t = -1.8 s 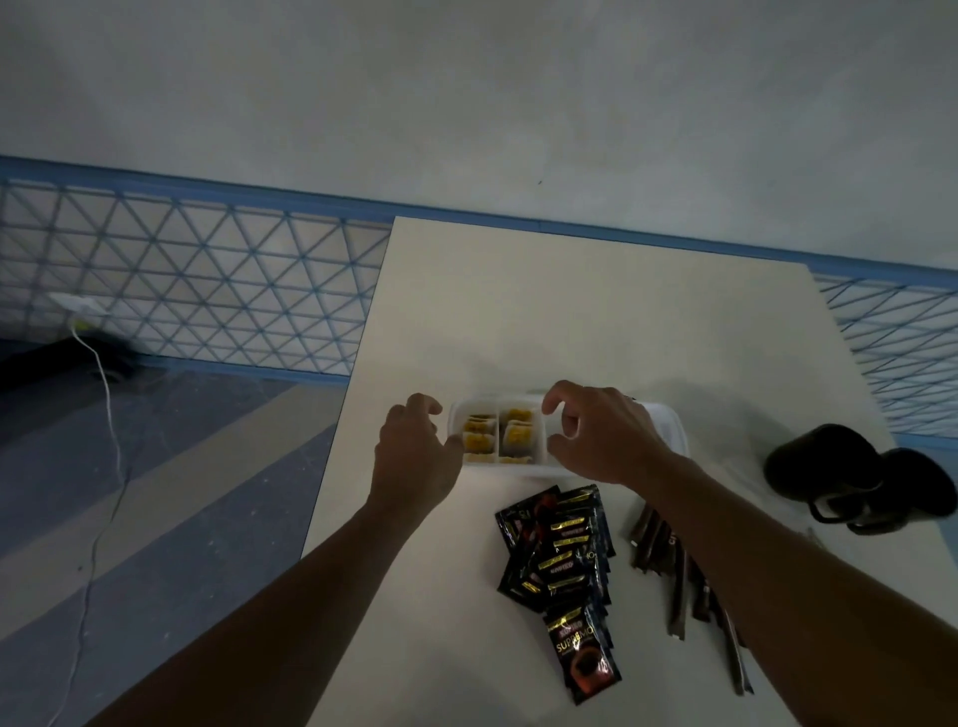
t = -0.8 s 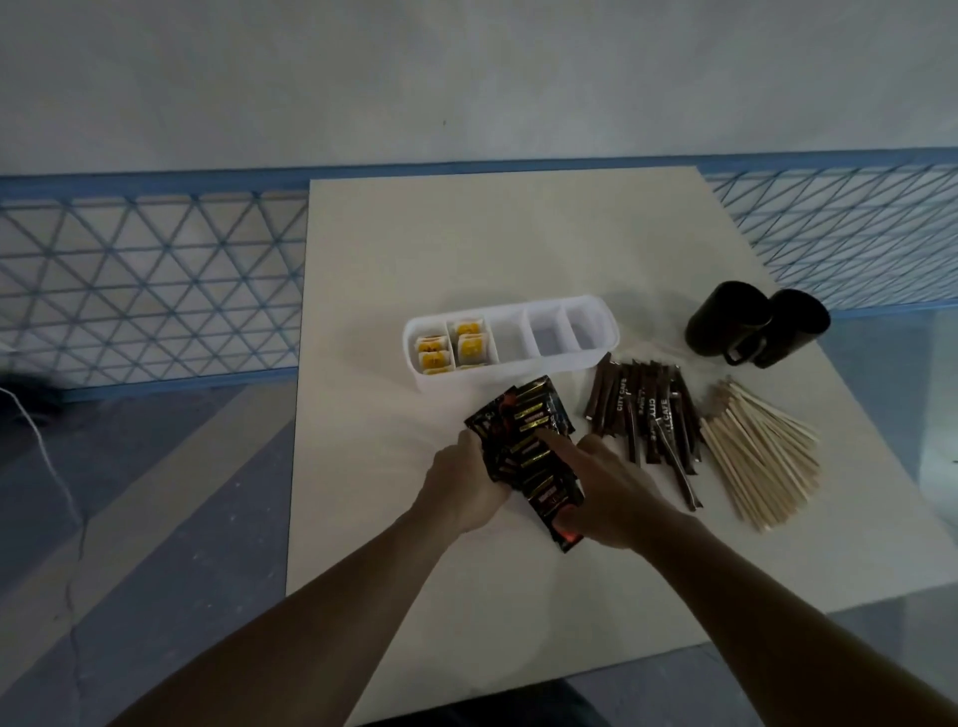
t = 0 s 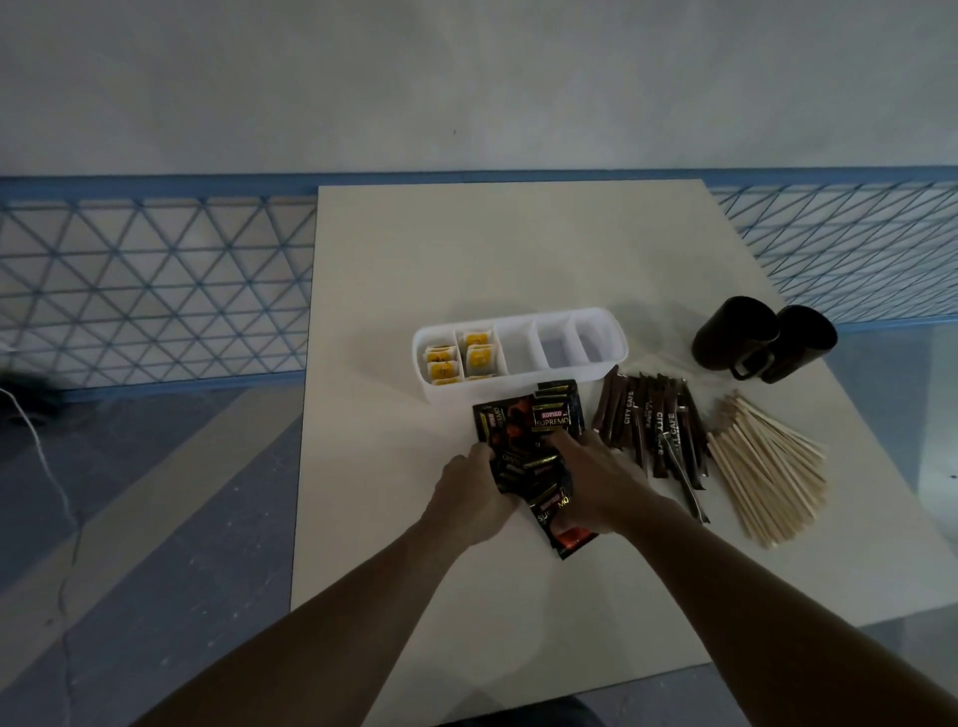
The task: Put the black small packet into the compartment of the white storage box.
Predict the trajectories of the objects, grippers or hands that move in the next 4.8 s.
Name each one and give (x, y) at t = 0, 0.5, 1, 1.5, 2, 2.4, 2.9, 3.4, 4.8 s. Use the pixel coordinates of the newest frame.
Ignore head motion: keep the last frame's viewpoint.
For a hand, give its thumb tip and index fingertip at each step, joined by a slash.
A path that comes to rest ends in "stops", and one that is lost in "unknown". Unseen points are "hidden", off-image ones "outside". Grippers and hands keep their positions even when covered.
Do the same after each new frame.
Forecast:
first bunch of black coffee packets: (531, 466) (544, 465) (538, 408) (541, 342) (521, 336) (518, 342) (516, 339) (518, 342) (509, 342)
left hand: (526, 495)/(496, 454) (521, 474)/(518, 456) (524, 427)/(525, 412) (546, 357)/(550, 341) (507, 383)/(480, 304) stops
right hand: (550, 529)/(547, 432) (563, 490)/(547, 460) (540, 427)/(537, 398) (554, 349)/(549, 345) (543, 327)/(534, 323) (542, 332)/(536, 326) (543, 335)/(533, 335) (530, 343)/(521, 310) (524, 353)/(508, 310)

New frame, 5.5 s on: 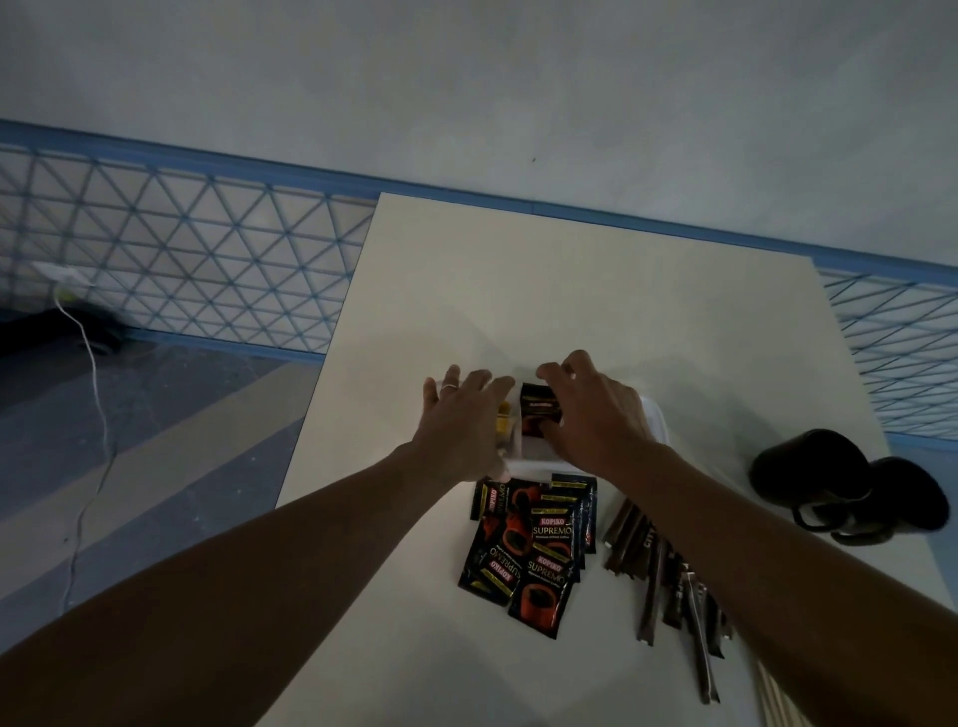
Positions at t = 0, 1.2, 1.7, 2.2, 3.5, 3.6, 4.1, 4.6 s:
second bunch of black coffee packets: (546, 574) (538, 563) (547, 564) (557, 456) (541, 423) stops
left hand: (506, 474)/(507, 375) (546, 611)/(518, 541) (562, 596)/(532, 541) (557, 490)/(566, 494) (520, 467)/(500, 372) stops
right hand: (544, 421)/(542, 372) (535, 585)/(554, 501) (569, 558)/(550, 538) (572, 472)/(565, 429) (566, 433)/(558, 410) (566, 433)/(557, 409) (555, 428)/(551, 385) (541, 452)/(543, 374)

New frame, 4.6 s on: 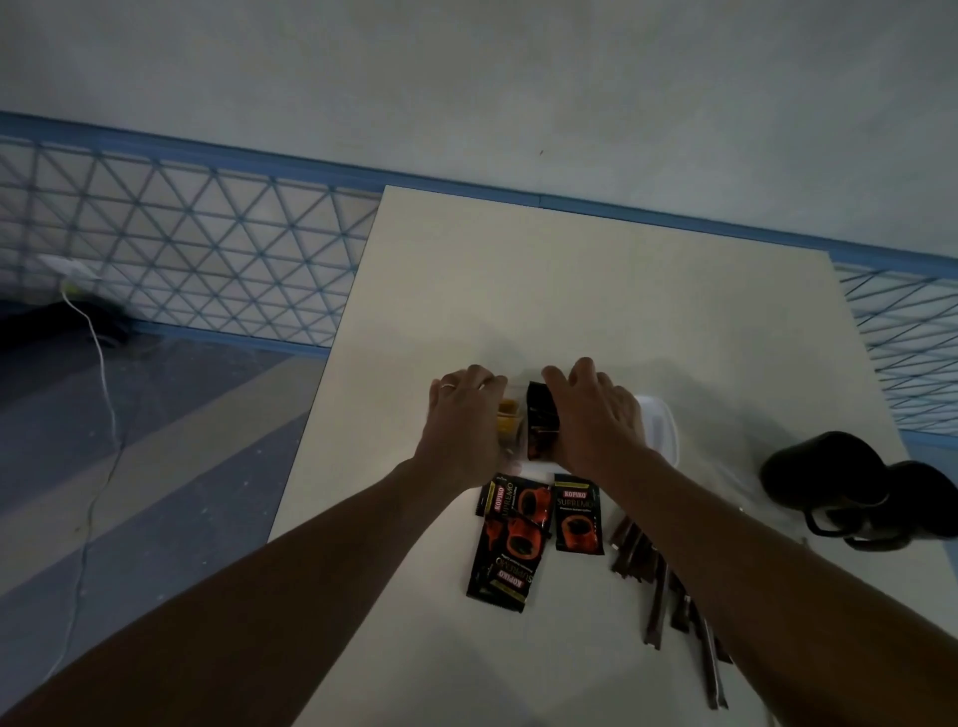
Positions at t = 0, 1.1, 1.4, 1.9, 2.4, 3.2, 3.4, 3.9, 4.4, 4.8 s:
third bunch of black coffee packets: (507, 564) (507, 564) (507, 564) (510, 557) (513, 568) (498, 612) (497, 612) (519, 627) (527, 518) (526, 510)
black coffee packet: (578, 516) (578, 516) (578, 516) (567, 520) (575, 526) (525, 612) (526, 612) (538, 610) (580, 525) (544, 558)
left hand: (524, 468)/(503, 379) (533, 432)/(524, 406) (516, 495)/(505, 498) (497, 576)/(466, 532) (488, 568)/(475, 548) (483, 581)/(470, 563) (476, 617)/(467, 600) (496, 634)/(482, 617) (517, 553)/(526, 526) (502, 526)/(507, 515)
right hand: (546, 452)/(548, 373) (581, 482)/(586, 490) (569, 514)/(585, 485) (567, 521)/(587, 496) (593, 510)/(590, 523) (530, 594)/(518, 559) (529, 595)/(511, 543) (531, 610)/(543, 591) (556, 539)/(556, 534) (560, 559)/(563, 517)

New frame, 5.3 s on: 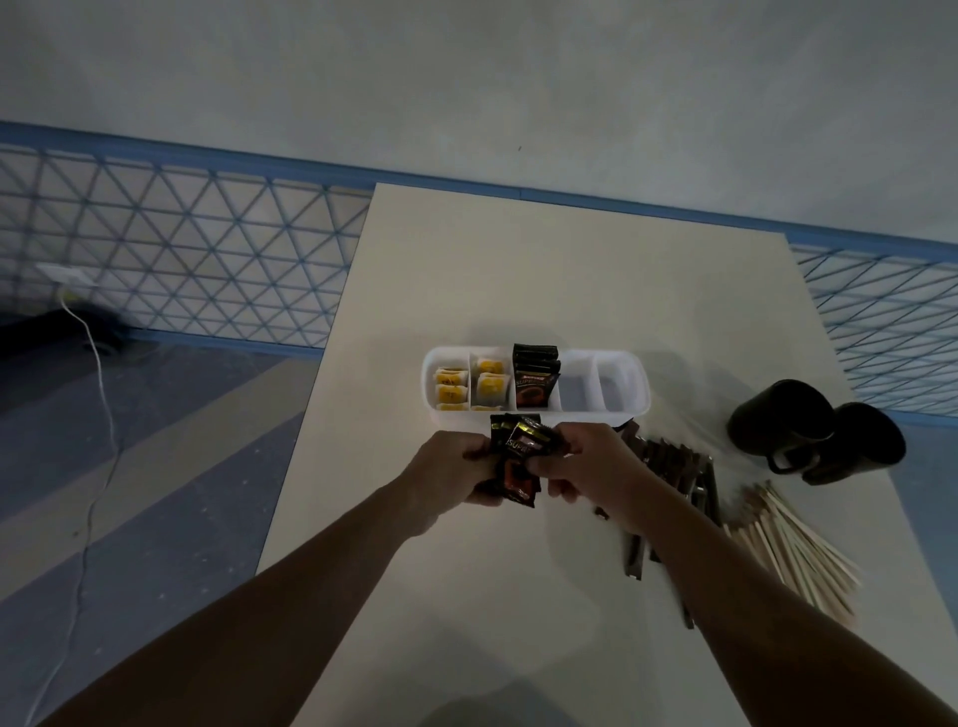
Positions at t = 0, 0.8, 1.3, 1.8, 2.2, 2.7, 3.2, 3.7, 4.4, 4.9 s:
third bunch of black coffee packets: (513, 462) (434, 451) (453, 472) (476, 467) (522, 432) (539, 391) (555, 360) (536, 372) (533, 379) (532, 381)
black coffee packet: (528, 447) (451, 451) (466, 467) (490, 447) (527, 428) (541, 390) (555, 363) (536, 373) (533, 380) (532, 381)
black coffee packet: hidden (479, 475) (510, 519) (510, 491) (521, 441) (537, 395) (553, 362) (536, 371) (531, 380) (531, 386)
left hand: (505, 460)/(513, 464) (433, 467)/(441, 464) (450, 478)/(455, 483) (476, 485)/(484, 475) (519, 452)/(528, 424) (535, 415)/(538, 415) (531, 398)/(509, 334) (511, 418)/(495, 340) stops
right hand: (533, 468)/(537, 460) (495, 490)/(496, 441) (526, 514)/(529, 495) (537, 500)/(536, 500) (534, 457)/(534, 443) (545, 406)/(540, 385) (568, 374)/(569, 361) (559, 386)/(554, 365) (545, 389)/(542, 363) (555, 377)/(539, 373)

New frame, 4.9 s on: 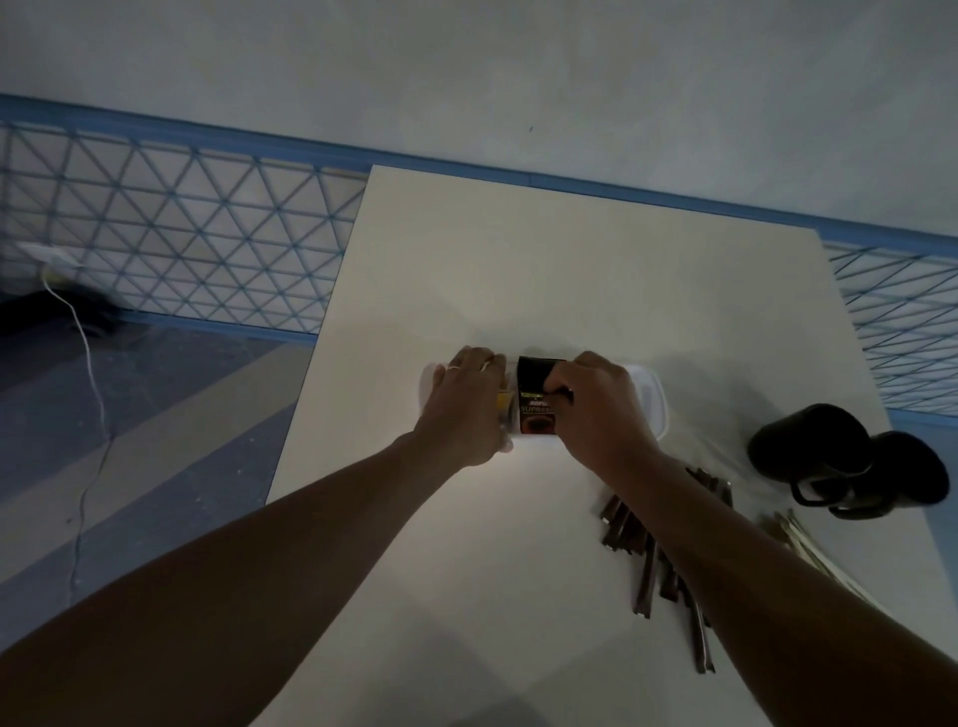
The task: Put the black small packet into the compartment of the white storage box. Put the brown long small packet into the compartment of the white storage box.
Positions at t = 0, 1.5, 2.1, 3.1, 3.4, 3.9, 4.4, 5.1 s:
small bunch of brown stick packets: (620, 517) (620, 517) (620, 517) (687, 510) (665, 519) (649, 507) (636, 504) (646, 502)
small bunch of brown stick packets: (721, 526) (721, 526) (721, 526) (719, 541) (713, 542) (739, 519) (771, 488) (723, 486)
left hand: (515, 441)/(500, 353) (537, 422)/(527, 348) (601, 518)/(603, 518) (638, 500)/(634, 487) (617, 519)/(613, 507) (609, 529)/(594, 494) (597, 521)/(590, 504) (629, 509)/(616, 506)
right hand: (564, 397)/(547, 391) (592, 403)/(614, 351) (740, 588)/(735, 576) (721, 544)/(729, 540) (709, 536)/(717, 534) (733, 495)/(731, 501) (758, 471)/(742, 477) (711, 500)/(721, 501)

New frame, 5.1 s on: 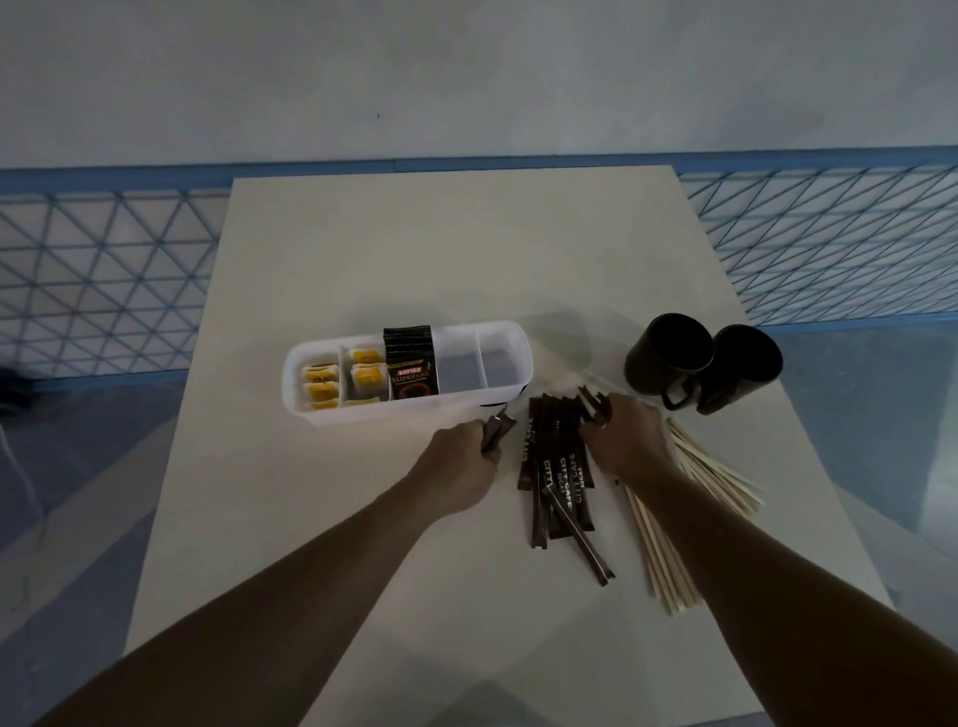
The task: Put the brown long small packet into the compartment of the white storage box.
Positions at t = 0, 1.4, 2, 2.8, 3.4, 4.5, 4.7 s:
small bunch of brown stick packets: (495, 430) (428, 305) (435, 337) (435, 336) (447, 354) stops
small bunch of brown stick packets: (596, 408) (484, 304) (457, 333) (455, 343) hidden (462, 345) (462, 345)
left hand: (500, 445)/(495, 447) (448, 303)/(456, 294) (423, 293)/(422, 268) (423, 314)/(430, 302) (461, 317)/(466, 317) (543, 475)/(517, 461) (560, 473)/(519, 446)
right hand: (586, 423)/(595, 422) (459, 296)/(447, 302) (446, 318)/(453, 294) (456, 321)/(453, 319) (513, 345)/(509, 342) (578, 489)/(591, 504) (583, 473)/(592, 481)

